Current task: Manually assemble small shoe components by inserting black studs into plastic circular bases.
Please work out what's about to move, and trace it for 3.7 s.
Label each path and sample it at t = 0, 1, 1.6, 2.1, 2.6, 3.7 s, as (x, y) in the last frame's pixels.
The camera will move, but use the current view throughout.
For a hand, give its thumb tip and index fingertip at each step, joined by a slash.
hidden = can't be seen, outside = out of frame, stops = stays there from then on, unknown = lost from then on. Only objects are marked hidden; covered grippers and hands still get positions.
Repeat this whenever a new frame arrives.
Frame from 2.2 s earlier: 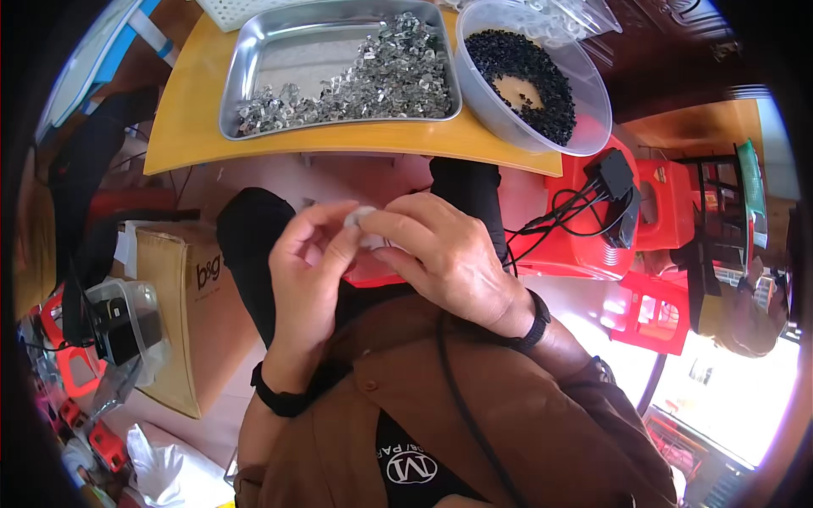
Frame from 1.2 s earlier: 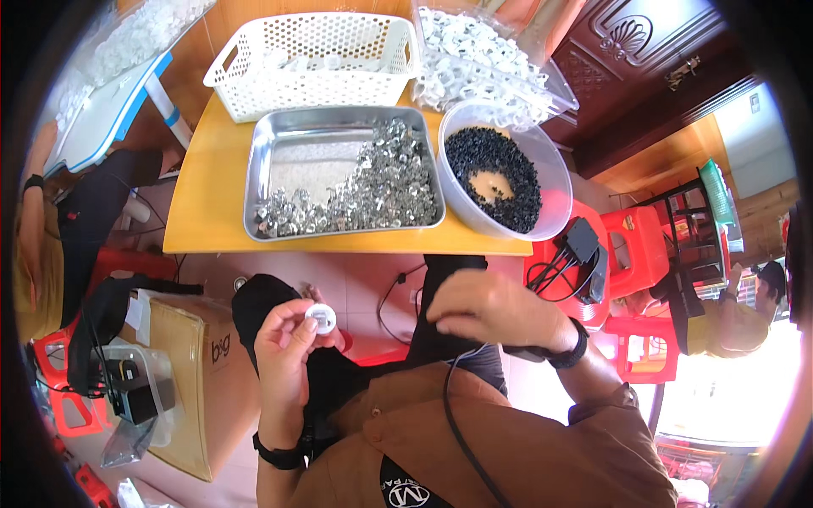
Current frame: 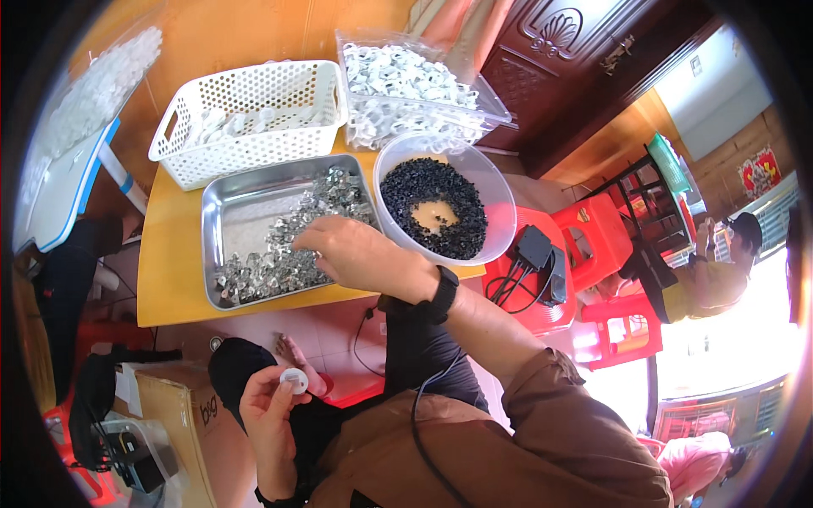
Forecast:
white round plastic base: (293, 381) (321, 376) (319, 376) (363, 380) (366, 388) (362, 393)
small black stud: hidden (438, 218) (445, 217) (381, 369) (382, 368) (370, 371)
left hand: (286, 383)/(282, 369) (311, 380)/(308, 364) (311, 380)/(306, 361) (359, 377)/(349, 361) (370, 374)/(367, 370) (366, 376)/(362, 372)
right hand: (321, 258)/(301, 246) (448, 217)/(440, 213) (454, 217)/(455, 210) (389, 372)/(389, 360) (392, 369)/(397, 365) (381, 371)/(378, 364)

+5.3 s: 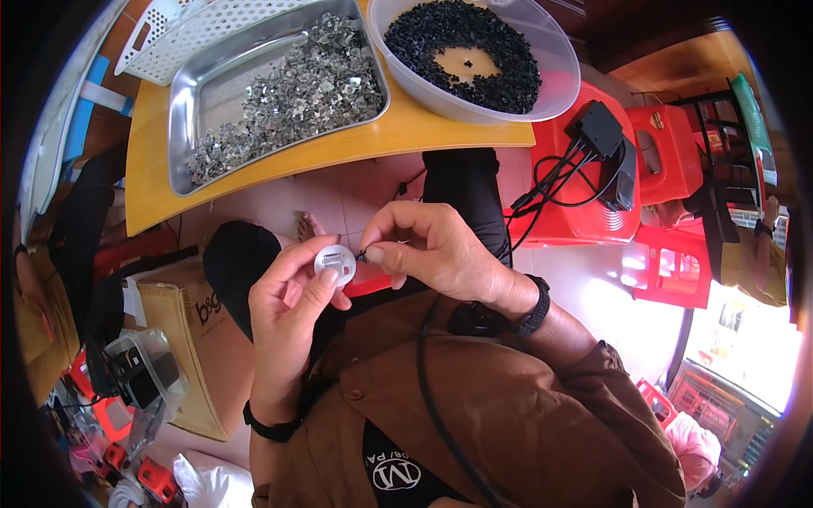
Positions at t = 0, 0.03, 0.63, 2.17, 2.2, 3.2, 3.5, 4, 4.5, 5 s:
white round plastic base: (335, 264) (337, 263) (350, 265) (335, 250) (334, 249) (345, 255) (340, 249) (356, 254) (343, 246) (347, 257)
small black stud: (361, 257) (361, 256) (354, 256) (330, 246) (329, 246) (334, 249) stops
left hand: (331, 268)/(335, 242) (334, 269)/(336, 237) (350, 283)/(337, 252) (338, 267)/(321, 241) (337, 266)/(320, 240) (343, 267)/(335, 255) (341, 263)/(331, 241) (349, 271)/(341, 251) (342, 261)/(331, 239) (341, 267)/(332, 254)
right hand: (372, 253)/(366, 250) (372, 252)/(366, 249) (374, 257)/(370, 246) (358, 251)/(356, 221) (358, 252)/(356, 224) (355, 260)/(357, 245) (352, 255)/(351, 230) (364, 257)/(363, 236) (357, 254)/(357, 231) (355, 262)/(362, 245)

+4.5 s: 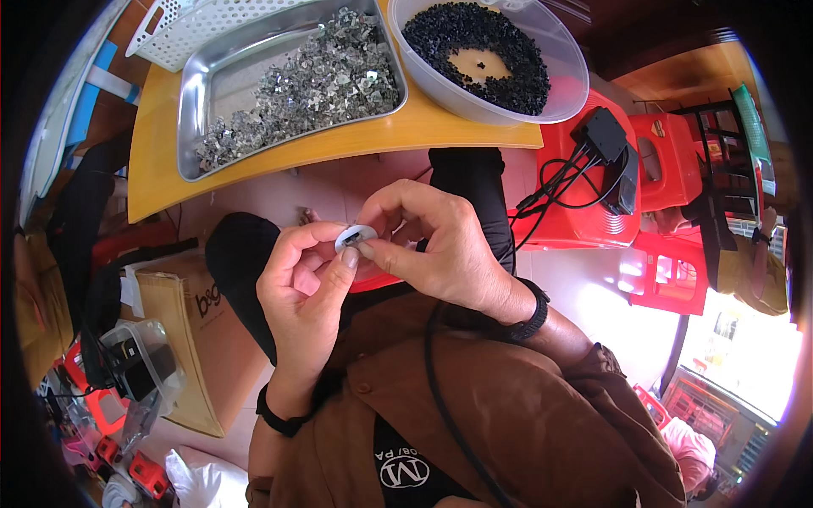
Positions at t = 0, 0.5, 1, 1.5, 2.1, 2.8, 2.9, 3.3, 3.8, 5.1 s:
white round plastic base: (356, 237) (359, 248) (350, 240) (347, 254) (355, 239) (360, 245) (365, 244) (377, 254) (358, 241) (340, 252)
left hand: (354, 252)/(344, 229) (353, 259)/(344, 245) (347, 248)/(336, 232) (344, 256)/(334, 240) (348, 255)/(332, 231) (351, 263)/(342, 239) (350, 264)/(346, 242) (362, 266)/(366, 256) (351, 255)/(339, 233) (338, 261)/(324, 246)
right hand: (369, 246)/(370, 223) (367, 253)/(375, 236) (366, 248)/(365, 225) (367, 257)/(361, 243) (375, 246)/(370, 225) (371, 252)/(366, 226) (372, 251)/(368, 227) (388, 256)/(388, 238) (377, 248)/(374, 222) (367, 262)/(355, 251)

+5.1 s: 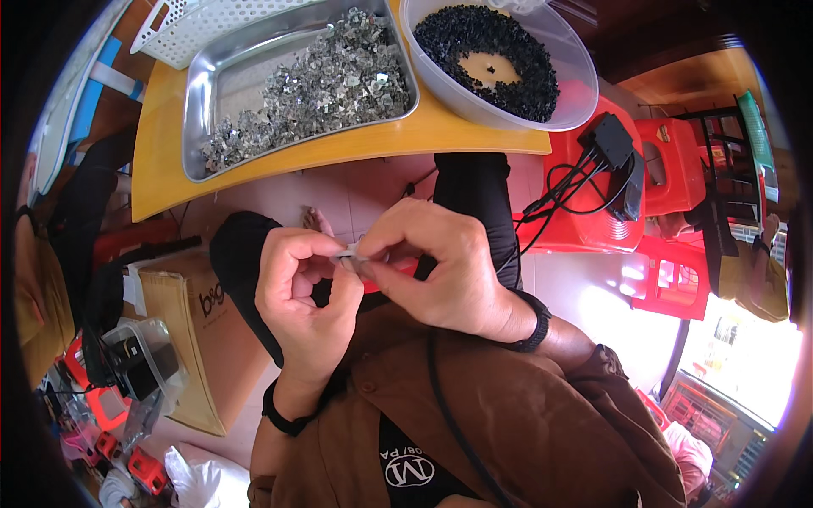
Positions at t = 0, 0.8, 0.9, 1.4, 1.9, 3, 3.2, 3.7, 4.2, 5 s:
white perforated plastic basket: (198, 20) (198, 20) (198, 20) (198, 20) (198, 20) hidden hidden (127, 37) hidden (106, 50)
pile of white plastic bases: hidden outside outside outside outside (184, 4) (165, 37) (169, 94) (129, 98) (233, 66)
left hand: (348, 264)/(335, 249) (346, 253)/(350, 241) (342, 247)/(349, 237) (328, 248)/(327, 232) (263, 239)/(258, 229) (238, 247)/(234, 239) (176, 245)/(169, 223) (118, 228)/(130, 184) (86, 227)/(61, 195) (108, 235)/(44, 219)
right hand: (377, 265)/(366, 255) (365, 262)/(362, 245) (365, 250)/(362, 231) outside outside outside (230, 16)/(203, 16) (247, 90)/(226, 78) outside (439, 1)/outside

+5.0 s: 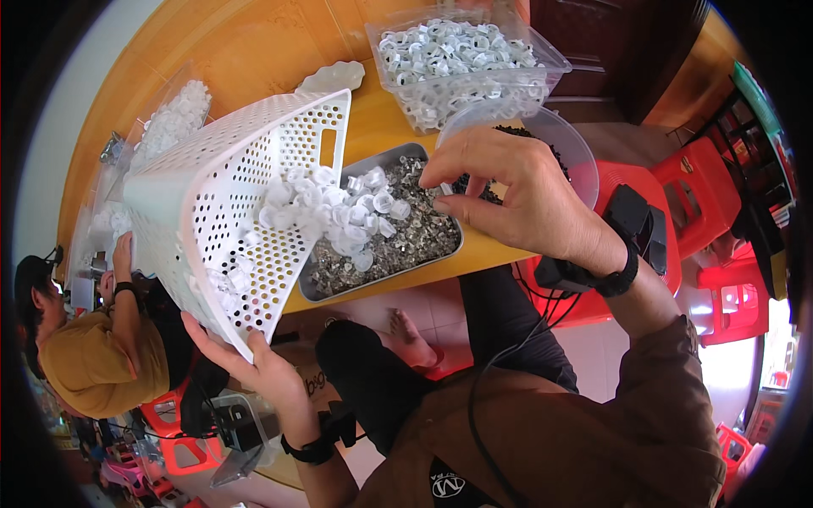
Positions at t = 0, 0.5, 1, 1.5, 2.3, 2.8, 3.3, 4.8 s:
white perforated plastic basket: (239, 216) (239, 211) (226, 212) (229, 221) (275, 143) (311, 132) stops
pile of white plastic bases: (324, 213) (354, 224) stops
left hand: (251, 333)/(189, 312) (253, 335)/(184, 320) (243, 355)/(174, 349) (249, 344)/(185, 338) (228, 232)/(235, 216) (237, 199)/(240, 201) (241, 333)/(243, 319) (266, 340)/(258, 326)
right hand: (449, 202)/(437, 178) (463, 210)/(450, 192) (456, 225)/(440, 211) (447, 249)/(435, 235) (546, 296)/(542, 284) (660, 329)/(664, 316) (697, 334)/(688, 332) (520, 407)/(519, 403)

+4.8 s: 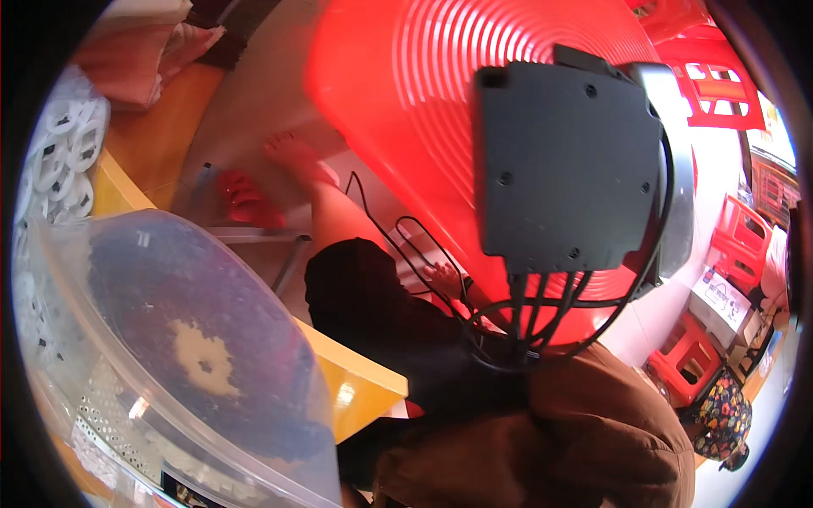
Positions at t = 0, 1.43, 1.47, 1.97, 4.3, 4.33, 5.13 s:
white round plastic base: hidden hidden hidden (554, 485) outside outside outside
white round plastic base: (232, 473) (232, 473) (232, 473) (232, 473) (232, 466) (229, 462) (190, 444)
left hand: (266, 477)/(252, 473) (300, 427)/(275, 441) (301, 427)/(276, 441) outside outside outside outside
right hand: (503, 307)/(499, 302) (529, 243)/(528, 247) (537, 239)/(535, 245) (574, 480)/(570, 493) (227, 463)/(219, 463) (227, 458)/(220, 458) (233, 448)/(230, 442)

